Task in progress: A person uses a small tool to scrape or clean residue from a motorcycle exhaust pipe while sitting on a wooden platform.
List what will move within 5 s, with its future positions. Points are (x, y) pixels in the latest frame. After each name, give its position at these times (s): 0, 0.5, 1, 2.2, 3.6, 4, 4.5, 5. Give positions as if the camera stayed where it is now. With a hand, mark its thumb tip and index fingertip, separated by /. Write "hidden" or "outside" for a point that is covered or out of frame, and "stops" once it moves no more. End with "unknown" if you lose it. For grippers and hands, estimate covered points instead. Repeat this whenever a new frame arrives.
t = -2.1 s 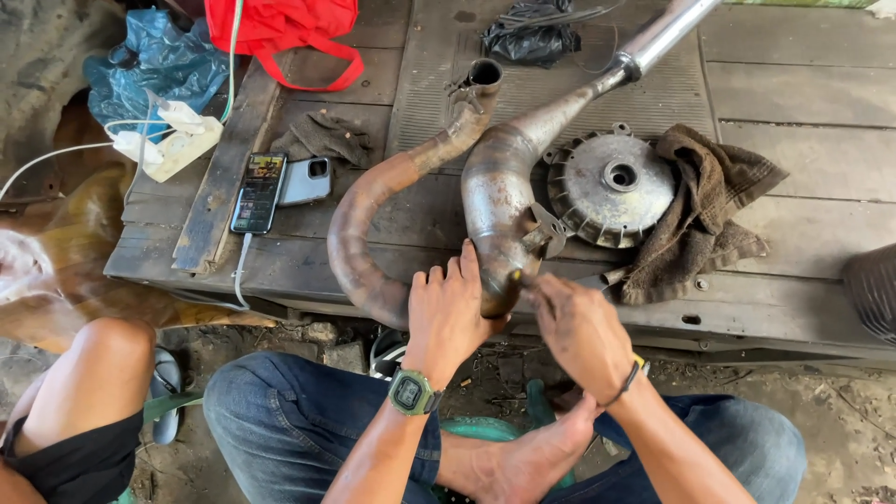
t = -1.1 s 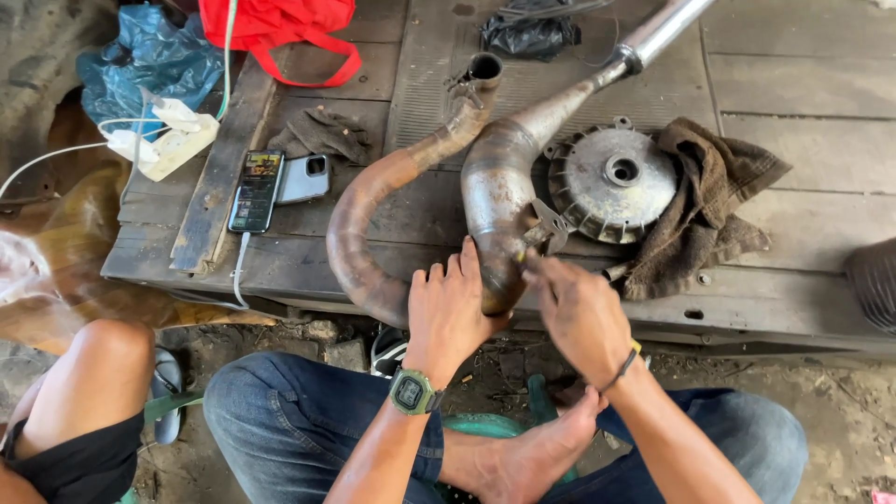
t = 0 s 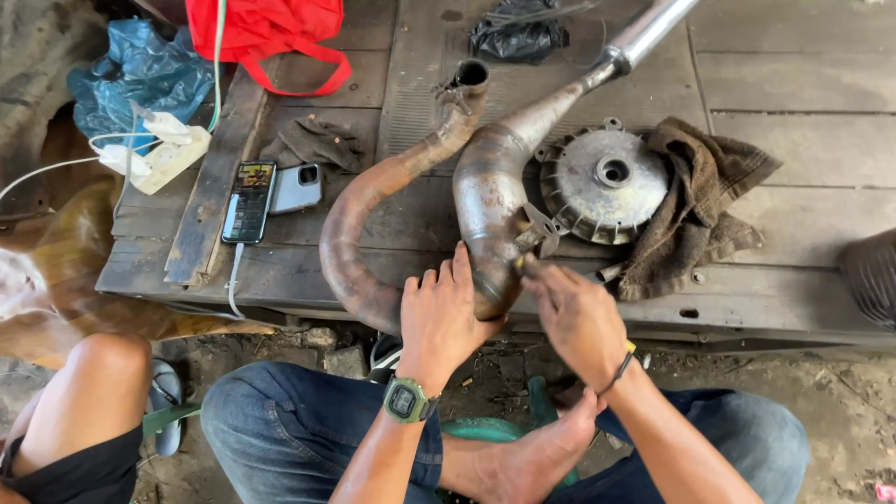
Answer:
small yellow-handled wire brush: (570, 301) (569, 307) (562, 309) (565, 316) (549, 326) (558, 302) (554, 298) (558, 285)
left hand: (504, 323)/(459, 248) (501, 323)/(459, 248) (504, 324)/(458, 249) (505, 321)/(460, 246) (383, 288)/(357, 251) (387, 293)/(316, 272) (395, 295)/(364, 281) (401, 305)/(376, 283)
right hand: (531, 290)/(523, 281) (526, 297)/(522, 291) (520, 301)/(516, 299) (523, 307)/(522, 306) (506, 315)/(506, 311) (532, 290)/(528, 282) (520, 283)/(509, 272) (504, 269)/(501, 265)

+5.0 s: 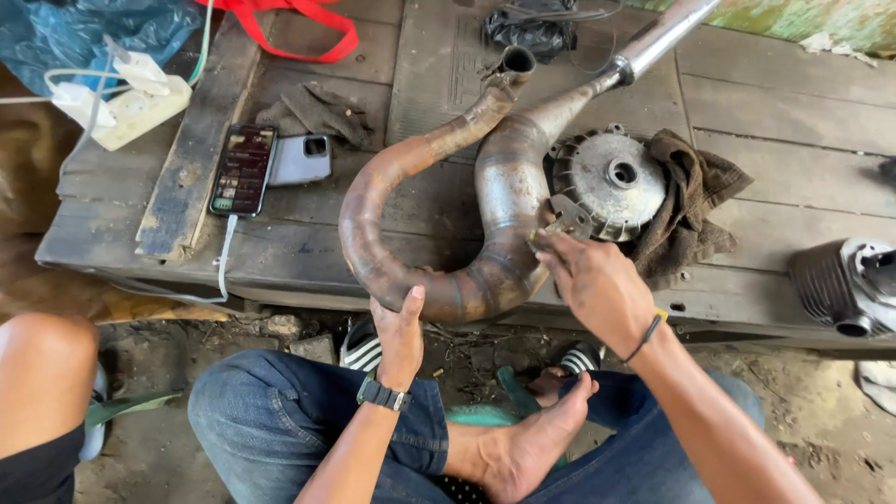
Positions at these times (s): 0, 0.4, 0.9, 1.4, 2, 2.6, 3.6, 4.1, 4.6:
small yellow-handled wire brush: (596, 273) (577, 284) (565, 264) (563, 257) (595, 256) (576, 266) (577, 296) (581, 298) (567, 320)
left hand: (420, 286)/(383, 262) (439, 282)/(394, 262) (435, 280)/(391, 262) (436, 281)/(389, 261) (431, 282)/(383, 268) (427, 281)/(378, 269) (429, 286)/(394, 271) (425, 286)/(391, 274) (420, 281)/(386, 269)
right hand: (544, 255)/(535, 250) (524, 278)/(518, 282) (507, 264)/(512, 258) (502, 269)/(512, 269) (531, 253)/(535, 243) (546, 265)/(538, 253) (584, 309)/(575, 298) (585, 309)/(580, 301) (567, 326)/(562, 314)

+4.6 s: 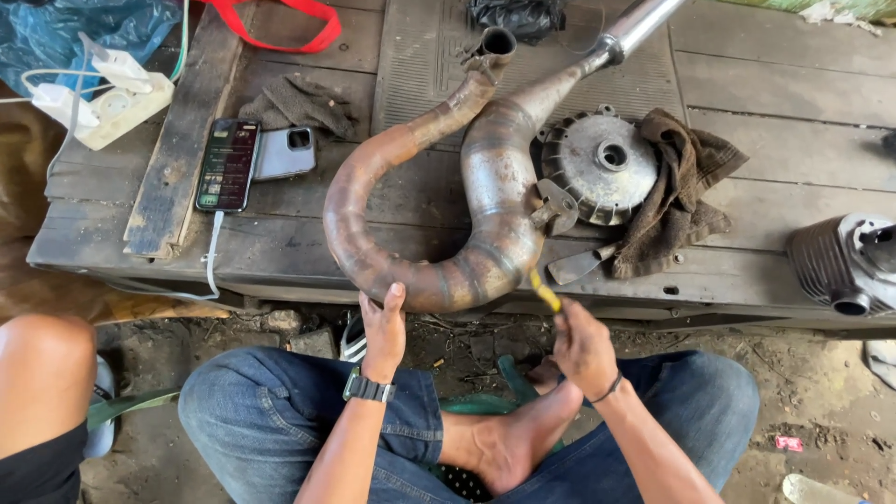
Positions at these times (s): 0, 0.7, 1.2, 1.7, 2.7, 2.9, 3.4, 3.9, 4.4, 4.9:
small yellow-handled wire brush: (559, 309) (522, 340) (538, 336) (526, 331) (531, 310) (521, 330) (511, 341) (533, 301) (558, 296) (553, 299)
right hand: (559, 316)/(554, 304) (533, 344)/(535, 326) (543, 336)/(541, 328) (565, 347)/(531, 334) (529, 315)/(511, 330) (518, 329)/(502, 345) (512, 337)/(500, 353) (532, 314)/(537, 322) (555, 315)/(561, 316) (553, 312)/(554, 317)

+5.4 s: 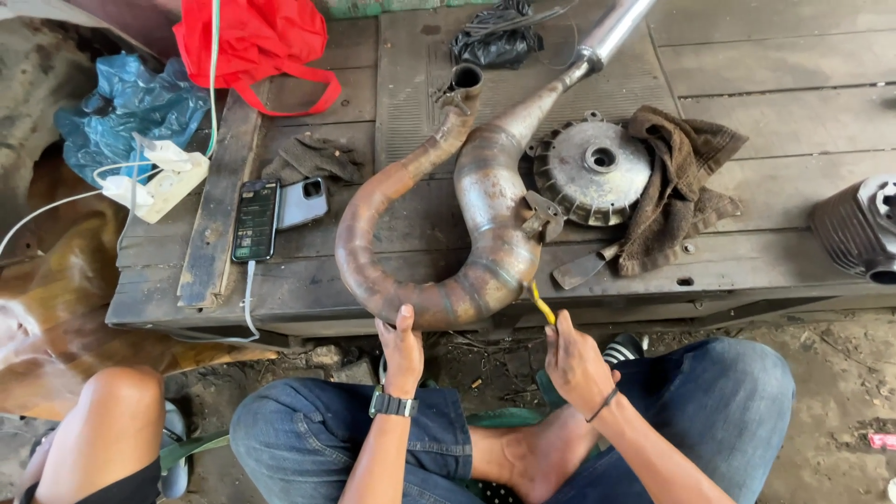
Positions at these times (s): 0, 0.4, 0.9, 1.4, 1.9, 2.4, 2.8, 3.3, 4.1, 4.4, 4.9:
left hand: (406, 304)/(380, 293) (407, 307)/(387, 287) (408, 308)/(383, 291) (409, 304)/(383, 282) stops
right hand: (548, 326)/(553, 325) (553, 329)/(557, 328) (549, 332)/(552, 325) (551, 324)/(551, 313) (550, 321)/(548, 315) (544, 326)/(548, 309) (543, 325)/(546, 312) (538, 329)/(543, 306) stops

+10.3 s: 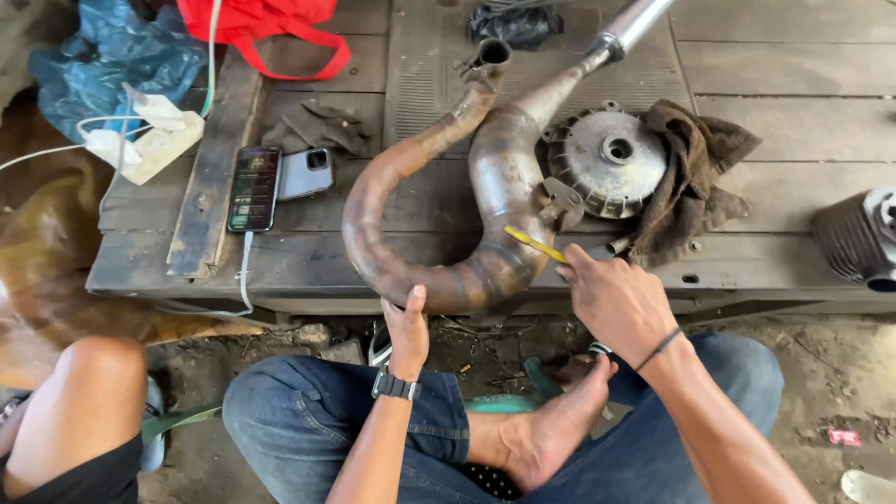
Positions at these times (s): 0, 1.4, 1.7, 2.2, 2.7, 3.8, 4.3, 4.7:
small yellow-handled wire brush: (560, 258) (520, 254) (529, 288) (531, 295) (547, 301) (512, 322) (499, 307) (498, 327)
right hand: (580, 277)/(583, 282) (544, 279)/(527, 251) (541, 302)/(540, 275) (543, 322)/(541, 315) (562, 306)/(553, 309) (515, 314)/(499, 317) (506, 315)/(497, 321) (499, 323)/(489, 335)

